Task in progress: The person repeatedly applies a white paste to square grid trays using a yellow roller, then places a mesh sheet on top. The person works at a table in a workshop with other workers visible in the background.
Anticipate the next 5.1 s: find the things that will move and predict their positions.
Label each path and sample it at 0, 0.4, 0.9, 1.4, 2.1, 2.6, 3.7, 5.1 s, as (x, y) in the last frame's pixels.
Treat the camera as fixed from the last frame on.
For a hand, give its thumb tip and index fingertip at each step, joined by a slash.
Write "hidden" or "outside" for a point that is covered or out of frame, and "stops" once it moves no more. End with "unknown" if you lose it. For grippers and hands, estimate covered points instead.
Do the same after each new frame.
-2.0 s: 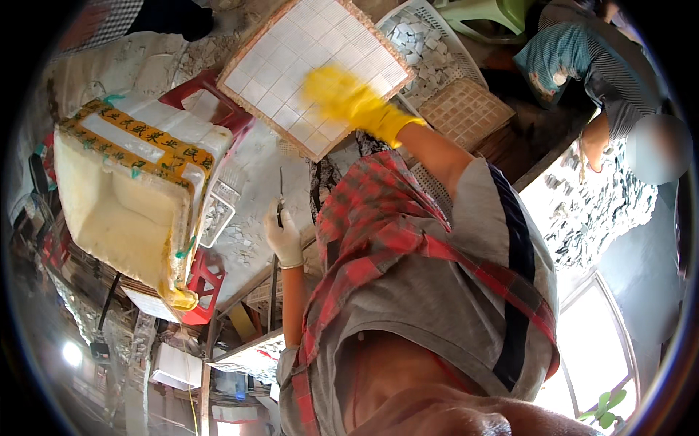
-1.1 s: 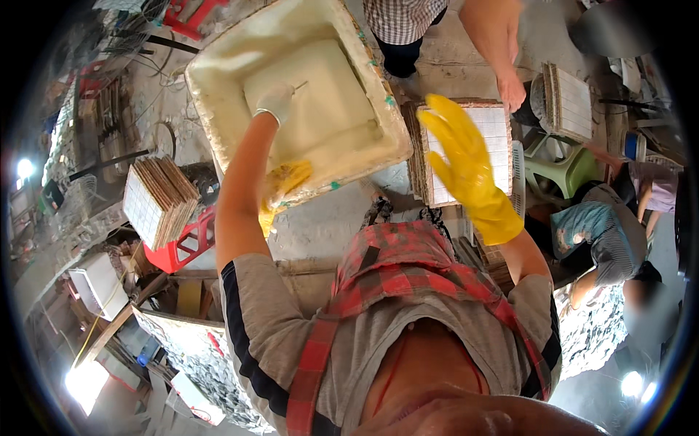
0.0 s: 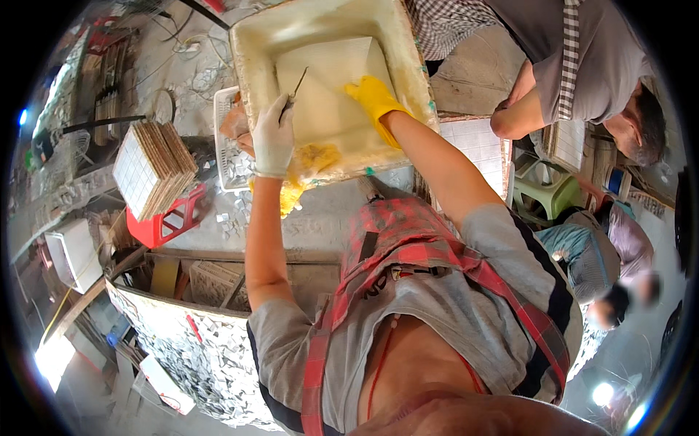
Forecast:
thin metal pick tool: (295, 90) (252, 197) (332, 209) (432, 234) (439, 200) (430, 189) (433, 197) (420, 209)
white mesh sheet: (328, 93) (332, 69) (367, 87) (483, 186) (474, 167) (466, 159) (459, 157) (478, 156)
left hand: (287, 113)/(284, 98) (260, 206)/(248, 192) (334, 228)/(327, 212) (428, 244)/(429, 229) (434, 212)/(432, 203) (427, 198)/(425, 190) (427, 211)/(429, 199) (418, 217)/(419, 208)
right hand: (344, 86)/(352, 80) (352, 59)/(355, 54) (413, 91)/(398, 68) (546, 169)/(534, 157) (516, 173)/(507, 171) (500, 157)/(493, 156) (496, 150)/(490, 150) (461, 149)/(466, 134)

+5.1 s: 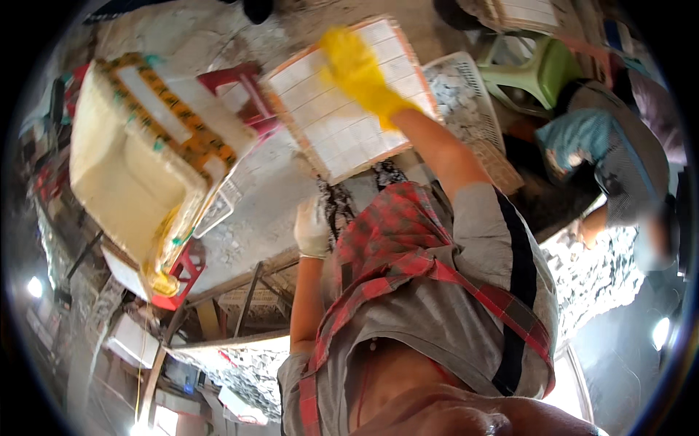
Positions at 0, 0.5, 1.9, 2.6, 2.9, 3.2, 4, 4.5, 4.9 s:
thin metal pick tool: (318, 196) (303, 207) (137, 158) (158, 152) (155, 165) (95, 224) (147, 274) (202, 260) (303, 243)
white mesh sheet: hidden hidden (149, 156) (149, 156) (149, 156) (147, 161) (125, 155) (97, 312) (276, 246)
left hand: (319, 207)/(318, 195) (300, 219)/(299, 206) (136, 167)/(134, 157) (153, 166)/(158, 163) (152, 180)/(155, 176) (103, 239)/(98, 230) (157, 287)/(148, 277) (201, 265)/(200, 245) (301, 260)/(301, 236)
right hand: (329, 92)/(321, 71) (367, 14)/outside (478, 95)/(488, 78) (145, 185)/(114, 148) (174, 158)/(191, 134) (140, 145)/(156, 129) (115, 138)/(118, 122) unknown

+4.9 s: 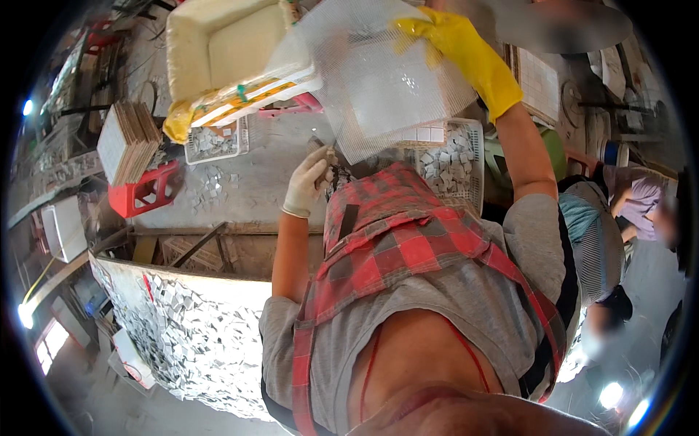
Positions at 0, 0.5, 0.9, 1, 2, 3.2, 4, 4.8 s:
thin metal pick tool: (330, 150) (367, 182) (357, 147) (358, 133) (367, 88) (361, 71) (323, 160) hidden
white mesh sheet: (377, 76) (423, 128) (407, 112) (405, 103) (491, 116) (498, 146) hidden hidden
left hand: (322, 160)/(330, 148) (362, 185)/(367, 176) (352, 155)/(355, 149) (350, 144)/(354, 139) (360, 96)/(355, 89) (356, 75)/(353, 70) (331, 167)/(329, 176) (232, 325)/(230, 328)
right hand: (408, 23)/(405, 25) (459, 105)/(451, 102) (447, 101)/(442, 100) (444, 95)/(439, 94) (522, 129)/(517, 122) (530, 167)/(523, 160) unknown

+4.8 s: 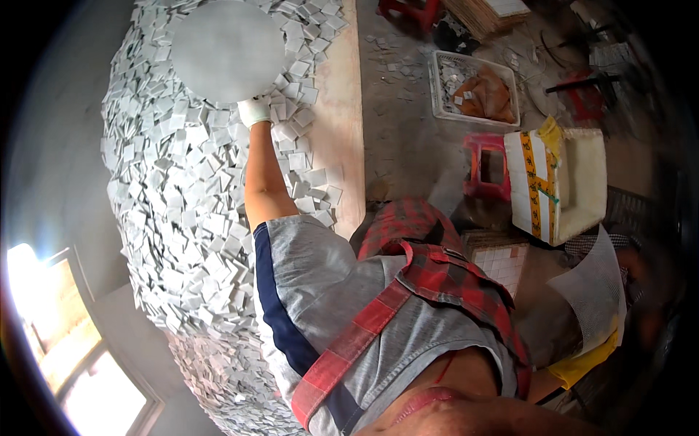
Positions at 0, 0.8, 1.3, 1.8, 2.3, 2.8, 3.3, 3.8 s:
thin metal pick tool: hidden (438, 96) (538, 233) (521, 243) (509, 248) (500, 251) (491, 245) (485, 250)
small white square tile: hidden (484, 134) (562, 262) (523, 259) stops
left hand: (261, 91)/(254, 86) (455, 122)/(455, 129) (533, 245)/(542, 243) (517, 244)/(518, 242) (509, 241)/(511, 243) (504, 249)/(509, 254) (495, 243)/(502, 246) (483, 252)/(476, 249)

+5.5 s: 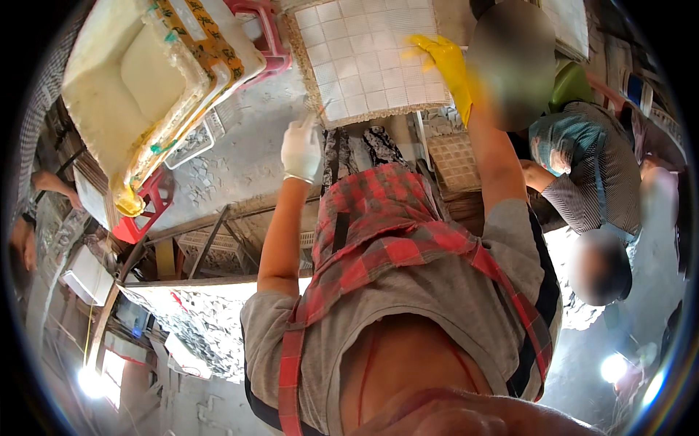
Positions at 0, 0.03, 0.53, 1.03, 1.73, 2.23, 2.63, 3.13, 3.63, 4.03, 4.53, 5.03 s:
thin metal pick tool: (321, 112) (324, 111) (328, 112) (325, 116) (314, 131) (289, 149) (288, 152) (282, 154) (186, 136) (143, 51) (160, 60) (145, 78)
left hand: (307, 128)/(307, 115) (310, 130)/(311, 117) (318, 133)/(320, 117) (317, 136)/(319, 120) (309, 146)/(310, 130) (289, 163)/(284, 148) (289, 162)/(284, 147) (287, 167)/(279, 155) (197, 159)/(187, 142) (139, 61)/(140, 57) (151, 72)/(155, 70) (137, 91)/(142, 88)
right hand: (422, 38)/(413, 38) (422, 38)/(413, 38) (421, 39)/(413, 39) (423, 27)/(430, 22) (388, 61)/(381, 40) (269, 32)/(266, 11) (356, 46)/(358, 23) (306, 67)/(304, 46) (472, 42)/(488, 28) (462, 62)/(471, 38) (216, 45)/outside (163, 61)/(185, 42)

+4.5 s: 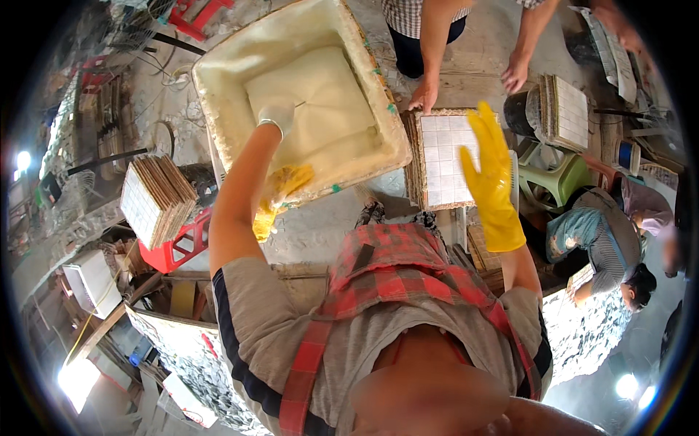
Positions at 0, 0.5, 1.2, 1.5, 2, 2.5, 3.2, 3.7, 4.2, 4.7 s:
thin metal pick tool: (297, 106) (290, 115) (226, 211) (266, 221) (386, 222) (451, 247) (425, 254) (410, 242) (412, 199) (416, 191)
white mesh sheet: (311, 100) (311, 100) (286, 100) (296, 98) (468, 220) (508, 233) (486, 223) (467, 208) (461, 164) (455, 158)
left hand: (286, 112)/(287, 112) (278, 123)/(281, 123) (232, 226)/(223, 215) (272, 241)/(263, 228) (380, 236)/(382, 218) (446, 251)/(449, 242) (420, 259)/(423, 247) (406, 244)/(408, 236) (412, 205)/(411, 198) (411, 202)/(409, 195)
right hand: (460, 147)/(469, 114) (315, 110)/(331, 102) (304, 68)/(308, 61) (277, 59)/(274, 50) (542, 182)/(530, 144) (542, 213)/(535, 204) (518, 205)/(513, 194) (495, 186)/(489, 180) (498, 153)/(492, 151) (488, 146)/(483, 144)

